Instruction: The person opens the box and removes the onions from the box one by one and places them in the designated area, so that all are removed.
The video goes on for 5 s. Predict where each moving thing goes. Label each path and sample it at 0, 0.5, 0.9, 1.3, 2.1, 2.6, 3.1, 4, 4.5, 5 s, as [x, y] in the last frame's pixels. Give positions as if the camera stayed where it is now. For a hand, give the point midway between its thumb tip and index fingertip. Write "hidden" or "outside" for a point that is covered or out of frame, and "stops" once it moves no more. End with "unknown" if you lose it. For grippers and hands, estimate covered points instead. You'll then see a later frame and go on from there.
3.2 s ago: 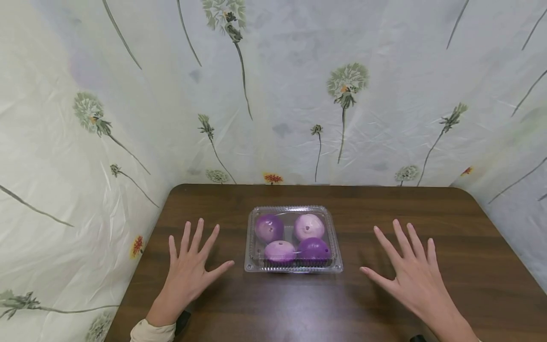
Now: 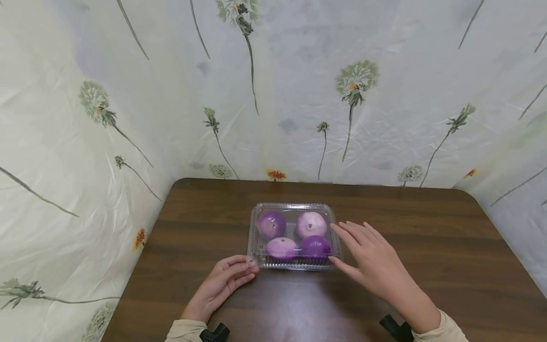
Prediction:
right hand: [338, 239] [296, 242] [271, 250] [261, 255] [262, 259] [259, 257] [259, 258] [257, 260] [257, 231] [292, 211]

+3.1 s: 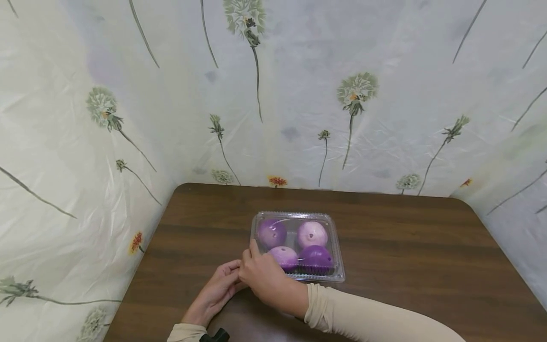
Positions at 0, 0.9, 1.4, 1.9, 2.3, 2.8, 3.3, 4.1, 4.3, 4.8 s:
left hand: [261, 264] [262, 264] [261, 266] [260, 270] [260, 270] [261, 277] [261, 281] [262, 290] stops
right hand: [261, 262] [260, 264] [260, 235] [295, 216] [325, 211] [348, 186] [346, 186] [338, 200] [337, 203] [335, 206]

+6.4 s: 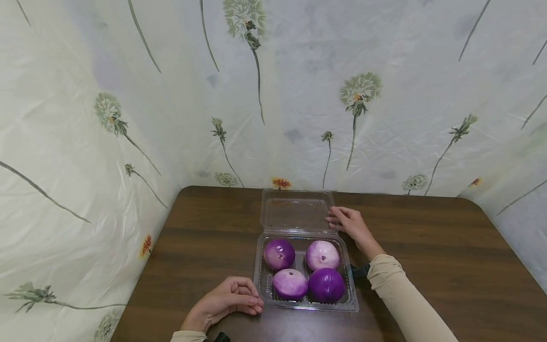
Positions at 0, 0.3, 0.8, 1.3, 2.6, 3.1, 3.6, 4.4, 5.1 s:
right hand: [340, 207] [340, 207] [349, 203] [341, 202] [300, 229] [297, 240] [289, 247] [288, 252] [282, 254]

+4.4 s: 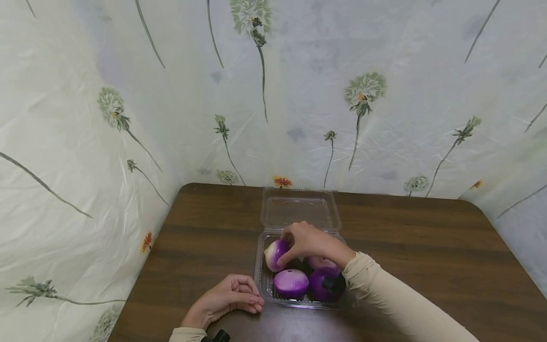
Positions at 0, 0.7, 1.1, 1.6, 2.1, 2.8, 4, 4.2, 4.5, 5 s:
peeled purple onion: [278, 255] [277, 255] [276, 254] [277, 248] [293, 236] [306, 229] [340, 225] [349, 226] [358, 227] [365, 231]
right hand: [289, 251] [283, 253] [282, 251] [284, 245] [297, 233] [316, 228] [355, 225] [362, 225] [370, 225] [376, 228]

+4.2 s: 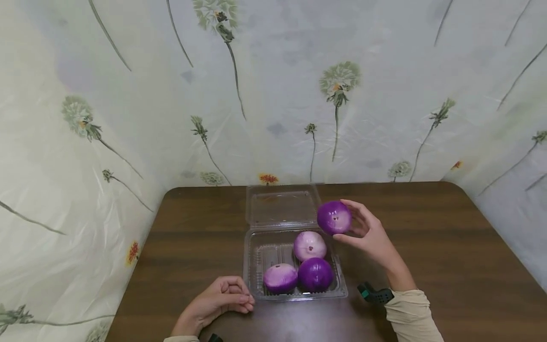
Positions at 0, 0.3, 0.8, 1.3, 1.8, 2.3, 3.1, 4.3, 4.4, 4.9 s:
peeled purple onion: [334, 218] [344, 218] [351, 221] [357, 225] [358, 227] [359, 227] [357, 228] [350, 221] stops
right hand: [347, 216] [354, 215] [362, 217] [367, 220] [368, 221] [369, 221] [370, 221] [368, 218] stops

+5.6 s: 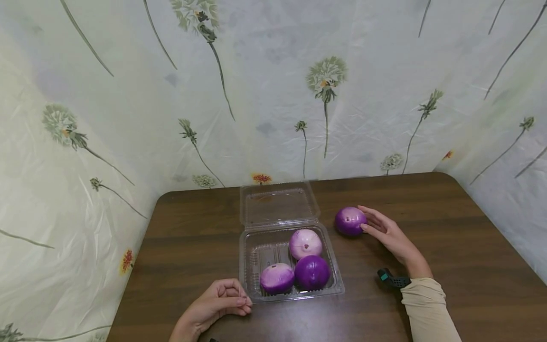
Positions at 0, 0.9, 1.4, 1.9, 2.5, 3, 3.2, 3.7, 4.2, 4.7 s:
peeled purple onion with pale top: [277, 278] [277, 278] [277, 278] [277, 278] [277, 278] [277, 278] [277, 278] [274, 279] [276, 271] [279, 265]
right hand: [368, 214] [368, 215] [376, 206] [357, 212] [314, 242] [292, 268] [286, 272] [287, 281] [286, 262] [286, 259]

